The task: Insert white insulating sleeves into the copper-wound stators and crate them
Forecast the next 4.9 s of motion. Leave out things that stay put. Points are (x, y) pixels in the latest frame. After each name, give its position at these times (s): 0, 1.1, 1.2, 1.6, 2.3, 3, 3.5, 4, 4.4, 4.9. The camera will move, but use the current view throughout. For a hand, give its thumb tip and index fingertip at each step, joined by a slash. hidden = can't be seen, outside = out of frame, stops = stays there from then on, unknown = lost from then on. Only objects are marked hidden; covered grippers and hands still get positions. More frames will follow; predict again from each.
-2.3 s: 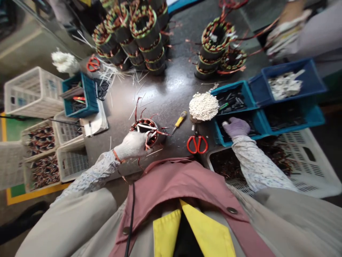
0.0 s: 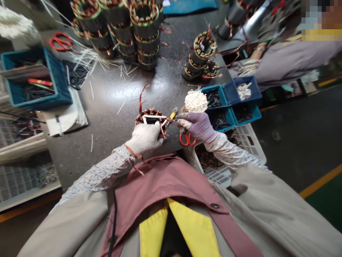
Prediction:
copper-wound stator: (151, 123) (138, 126) (136, 127) (137, 128) (140, 127) (140, 127) (140, 127) (134, 132) (137, 130) (140, 130)
left hand: (163, 138)/(156, 131) (151, 137)/(145, 133) (150, 138)/(143, 135) (151, 139)/(144, 133) (151, 142)/(146, 133) (151, 143)/(146, 133) (152, 144)/(146, 134) (148, 143)/(143, 139) (149, 139)/(146, 140) (152, 142)/(150, 136)
right hand: (175, 122)/(175, 120) (197, 118)/(193, 116) (217, 121)/(215, 121) (210, 119)/(212, 120) (207, 122)/(205, 121) (164, 131)/(165, 132) (162, 131)/(161, 131) (156, 131)/(156, 135) (215, 112)/(211, 111) (207, 97)/(211, 99)

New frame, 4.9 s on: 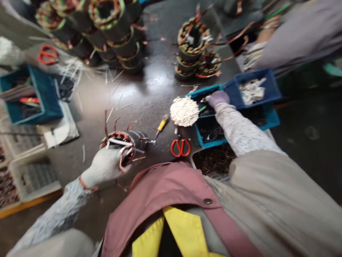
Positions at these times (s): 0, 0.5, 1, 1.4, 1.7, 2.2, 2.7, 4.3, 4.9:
copper-wound stator: (119, 147) (128, 142) (126, 142) (126, 143) (125, 144) (121, 147) (112, 150) (126, 145) (129, 145)
left hand: (129, 162)/(130, 153) (131, 161)/(132, 149) (134, 158)/(133, 146) (132, 159)/(133, 146) (132, 160)/(133, 147) (132, 161)/(131, 150) (97, 155)/(84, 139) (131, 160)/(130, 150) (139, 160)/(142, 147)
right hand: (205, 98)/(211, 100) (216, 95)/(217, 93) (159, 144)/(162, 139) (149, 141)/(152, 140) (148, 138)/(147, 137) (140, 137)/(141, 141) (151, 139)/(147, 135) (126, 133)/(124, 127) (114, 128)/(115, 126)

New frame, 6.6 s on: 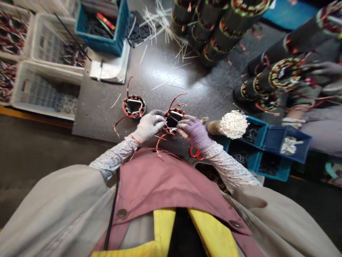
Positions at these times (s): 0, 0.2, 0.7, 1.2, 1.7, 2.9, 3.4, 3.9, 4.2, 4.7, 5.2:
yellow-handled screwdriver: (195, 123) (195, 123) (195, 123) (195, 123) (195, 123) (195, 123) (195, 123) (195, 123) (201, 132) (213, 155) (194, 126)
left hand: (165, 122)/(166, 123) (166, 122)/(167, 123) (167, 125)/(170, 125) (169, 122)/(172, 122) (168, 122)/(170, 121) (175, 110)/(177, 102) (177, 115)/(182, 105) (187, 110)/(179, 108) (156, 106)/(154, 104) (168, 119)/(173, 112) (169, 118)/(171, 107)
right hand: (177, 127)/(175, 125) (178, 117)/(178, 114) (176, 117)/(177, 114) (186, 110)/(186, 111) (182, 113)/(184, 112) (178, 111)/(179, 111) (233, 148)/(229, 144) (226, 143)/(223, 144) (195, 126)/(191, 123) (212, 156)/(210, 153) (193, 130)/(196, 123)

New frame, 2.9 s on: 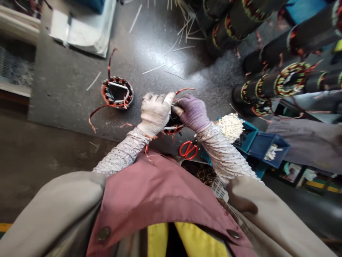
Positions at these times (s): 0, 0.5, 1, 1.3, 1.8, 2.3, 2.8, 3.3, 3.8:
copper-wound stator: (172, 119) (161, 116) (161, 117) (165, 118) (172, 119) stops
yellow-handled screwdriver: hidden (187, 119) (187, 119) (192, 131) (202, 159) (187, 126) (186, 126) (183, 123) (181, 121)
left hand: (169, 105)/(172, 95) (170, 112)/(177, 100) (183, 108)/(173, 103) (145, 96)/(143, 93) (159, 115)/(165, 107) (160, 114)/(164, 100) stops
right hand: (171, 106)/(173, 106) (224, 154)/(220, 149) (215, 146)/(212, 146) (187, 124)/(183, 119) (201, 160)/(199, 155) (186, 131)/(190, 122) (185, 130)/(187, 121) (182, 126)/(183, 119) (177, 125)/(180, 118)

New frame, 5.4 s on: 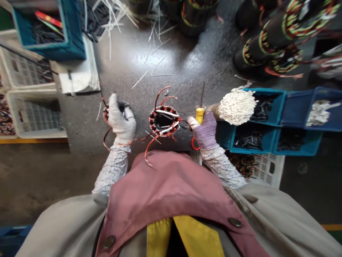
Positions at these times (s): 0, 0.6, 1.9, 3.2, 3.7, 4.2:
left hand: (129, 107)/(119, 92) (157, 124)/(164, 116) (158, 121)/(170, 115) (174, 140)/(169, 141) (162, 128)/(161, 127) (167, 138)/(169, 134)

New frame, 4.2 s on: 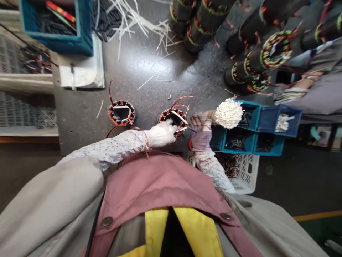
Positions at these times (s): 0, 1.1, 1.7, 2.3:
copper-wound stator: (173, 123) (138, 97) (141, 95) (141, 95)
left hand: (171, 137)/(172, 133) (150, 112)/(148, 114) (165, 114)/(163, 113) (159, 116)/(157, 113)
right hand: (203, 114)/(189, 107) (175, 107)/(171, 107) (165, 133)/(168, 121) (160, 135)/(162, 122)

